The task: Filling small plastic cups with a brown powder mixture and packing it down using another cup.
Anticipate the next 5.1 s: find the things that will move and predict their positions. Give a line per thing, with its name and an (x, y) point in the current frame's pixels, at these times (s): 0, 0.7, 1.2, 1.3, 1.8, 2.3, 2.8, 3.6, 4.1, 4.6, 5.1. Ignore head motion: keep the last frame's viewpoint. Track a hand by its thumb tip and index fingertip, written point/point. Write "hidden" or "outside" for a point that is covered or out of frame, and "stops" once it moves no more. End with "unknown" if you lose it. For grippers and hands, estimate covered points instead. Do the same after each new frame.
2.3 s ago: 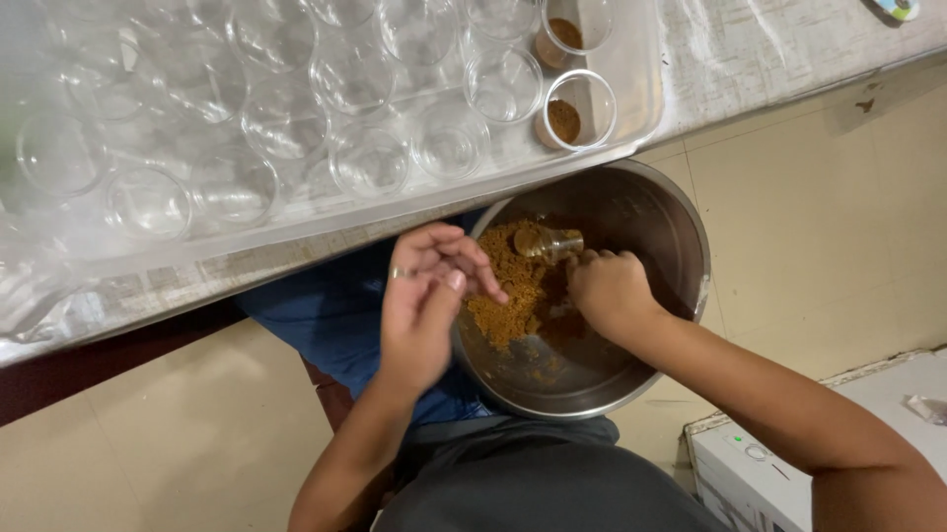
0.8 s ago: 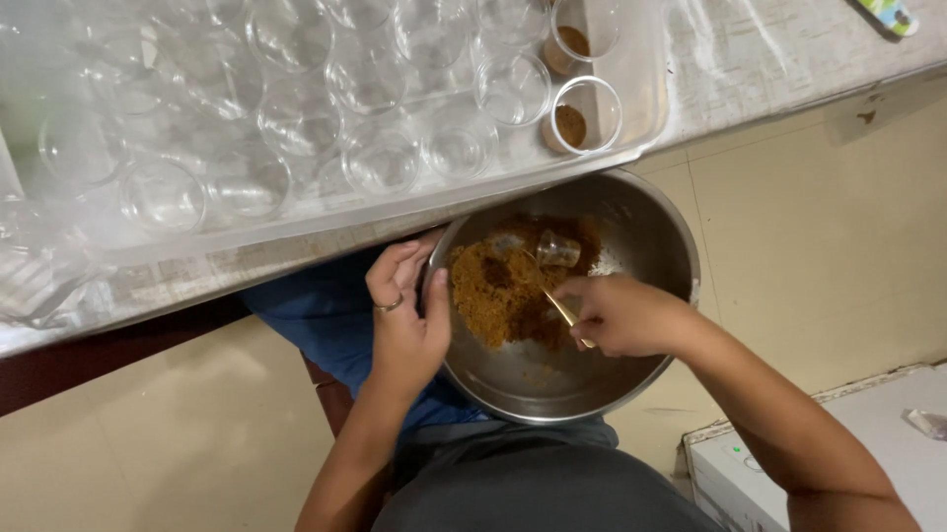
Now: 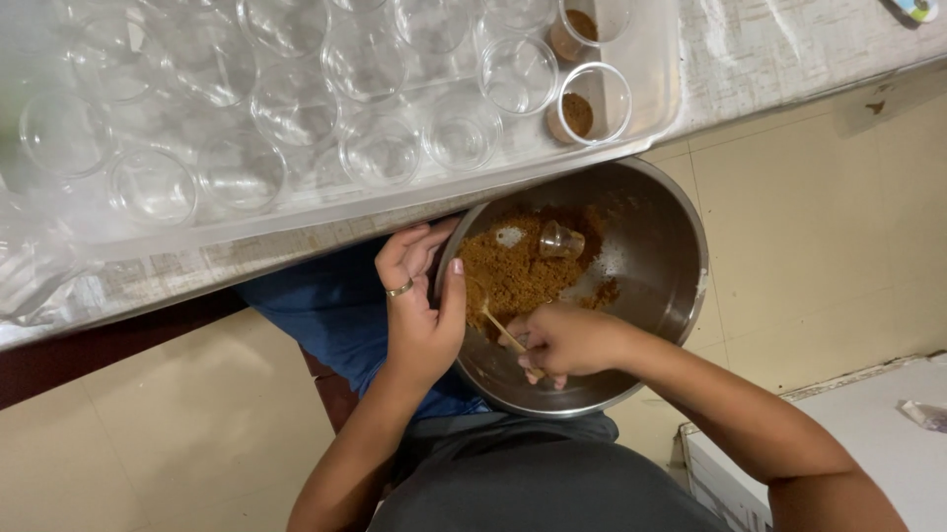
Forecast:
gold metal spoon: (499, 327) (572, 280) (568, 268) (567, 266) (560, 272) (569, 280) (617, 276) (605, 262) (585, 316) (539, 300) (610, 298)
small clear plastic cup: hidden hidden hidden hidden hidden hidden (563, 318) (559, 252) (555, 273) (516, 259) (535, 281)
left hand: (457, 266)/(423, 227) (324, 306)/(267, 358) outside outside outside outside (553, 342)/(575, 287) (565, 278)/(527, 215) (560, 303)/(514, 232) (526, 287)/(474, 209) (542, 310)/(510, 222)
right hand: (524, 363)/(505, 348) (600, 324)/(575, 295) (602, 323)/(581, 279) (601, 325)/(581, 285) (593, 332)/(570, 283) (600, 335)/(587, 309) (641, 334)/(619, 309) (633, 320)/(617, 271) (582, 332)/(582, 321) (556, 328)/(539, 302) (638, 354)/(611, 310)

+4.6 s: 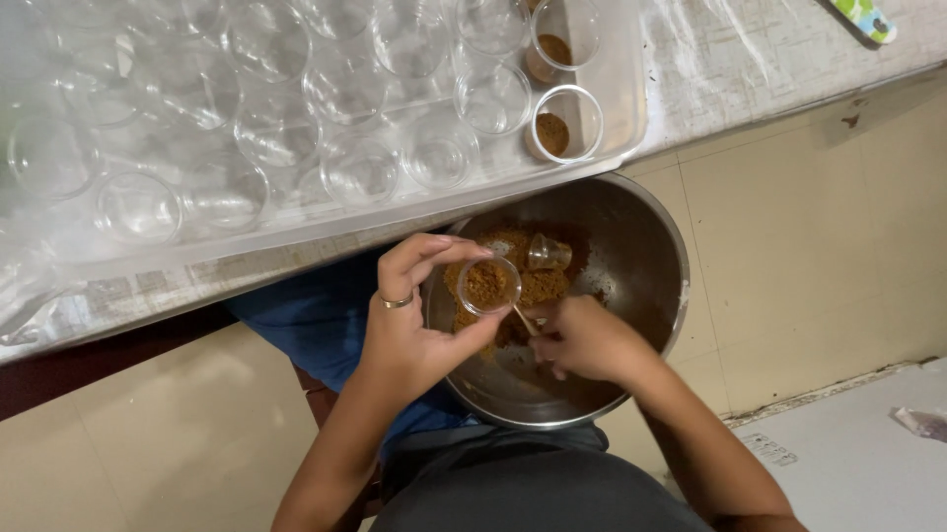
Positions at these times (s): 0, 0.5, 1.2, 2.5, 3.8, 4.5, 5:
gold metal spoon: (522, 318) (590, 317) (559, 323) hidden hidden hidden hidden
small clear plastic cup: (488, 285) (509, 306) (505, 301) (511, 337) (537, 363) (529, 353) (538, 318)
small clear plastic cup: (549, 253) (549, 253) (549, 253) (540, 333) (566, 361) (553, 348) (567, 316)
left hand: (501, 312)/(443, 238) (518, 333)/(482, 249) (514, 333)/(477, 246) (561, 384)/(525, 271) (431, 287)/(501, 239) (471, 262)/(518, 226) (553, 330)/(526, 250)
right hand: (539, 346)/(523, 319) (618, 374)/(591, 329) (569, 332)/(572, 315) (555, 350)/(507, 297) (583, 376)/(545, 326) (566, 349)/(531, 318) (596, 309)/(558, 295)

